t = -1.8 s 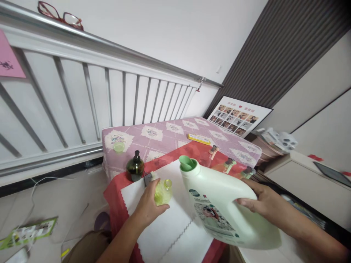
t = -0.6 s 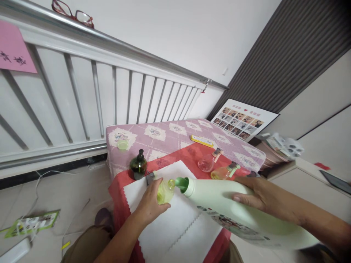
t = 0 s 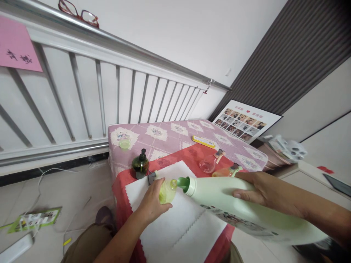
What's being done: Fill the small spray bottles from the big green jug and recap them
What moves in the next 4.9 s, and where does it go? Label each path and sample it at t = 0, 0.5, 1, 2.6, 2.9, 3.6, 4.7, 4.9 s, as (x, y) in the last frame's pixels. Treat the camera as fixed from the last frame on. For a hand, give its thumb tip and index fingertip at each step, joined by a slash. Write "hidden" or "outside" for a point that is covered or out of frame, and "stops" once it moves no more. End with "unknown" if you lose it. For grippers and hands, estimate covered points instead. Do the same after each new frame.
big pale green jug: (241, 207) (240, 205) (241, 203) (239, 199) (239, 199) (240, 197) stops
right hand: (231, 189)/(242, 196) (228, 187)/(235, 189) (229, 188)/(238, 190) (228, 187)/(238, 185) stops

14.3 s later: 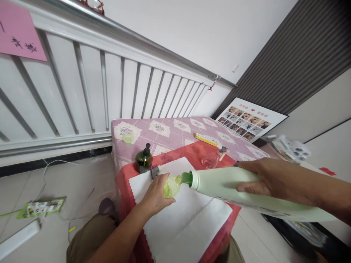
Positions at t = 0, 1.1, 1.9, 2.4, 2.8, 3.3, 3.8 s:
big pale green jug: (247, 191) (247, 191) (247, 193) (247, 200) (218, 173) (207, 168) (209, 170)
left hand: (172, 200)/(169, 173) (172, 200)/(169, 174) (172, 200)/(169, 173) (171, 199)/(168, 174) (175, 201)/(169, 175) (172, 203)/(167, 177) (168, 200)/(161, 178)
right hand: (237, 185)/(250, 184) (237, 185)/(249, 182) (236, 186)/(248, 185) (237, 181)/(237, 182) (228, 165)/(229, 170) (211, 177)/(213, 177) (211, 178)/(213, 178)

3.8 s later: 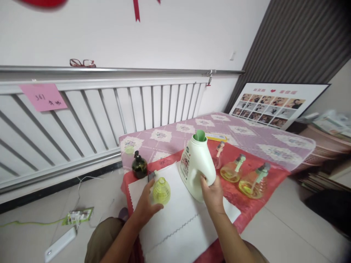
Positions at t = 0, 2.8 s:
small yellow ribbed spray bottle: (161, 191) (173, 196)
grey trigger spray head: (152, 176) (167, 213)
left hand: (159, 201)/(153, 180) (174, 218)/(169, 213)
right hand: (201, 175)/(206, 176) (186, 231)/(182, 224)

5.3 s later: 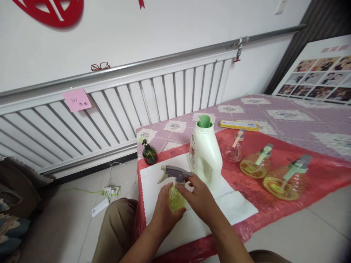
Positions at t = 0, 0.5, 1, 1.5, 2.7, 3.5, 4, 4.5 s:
small yellow ribbed spray bottle: (177, 198) (176, 198) (175, 200) (173, 201) (172, 202) (171, 201) (177, 205) (196, 228)
grey trigger spray head: (175, 173) (177, 180) (174, 182) (171, 184) (172, 184) (170, 187) (178, 187) (196, 186)
left hand: (181, 208)/(173, 184) (181, 207)/(175, 184) (179, 208)/(174, 187) (180, 207)/(173, 185) (179, 206)/(173, 185) (176, 209)/(171, 199) (178, 213)/(168, 189) (194, 247)/(187, 202)
right hand: (178, 183)/(177, 179) (178, 188)/(173, 181) (177, 192)/(172, 186) (172, 196)/(174, 187) (170, 195)/(169, 186) (169, 201)/(169, 187) (177, 202)/(175, 188) (203, 212)/(187, 196)

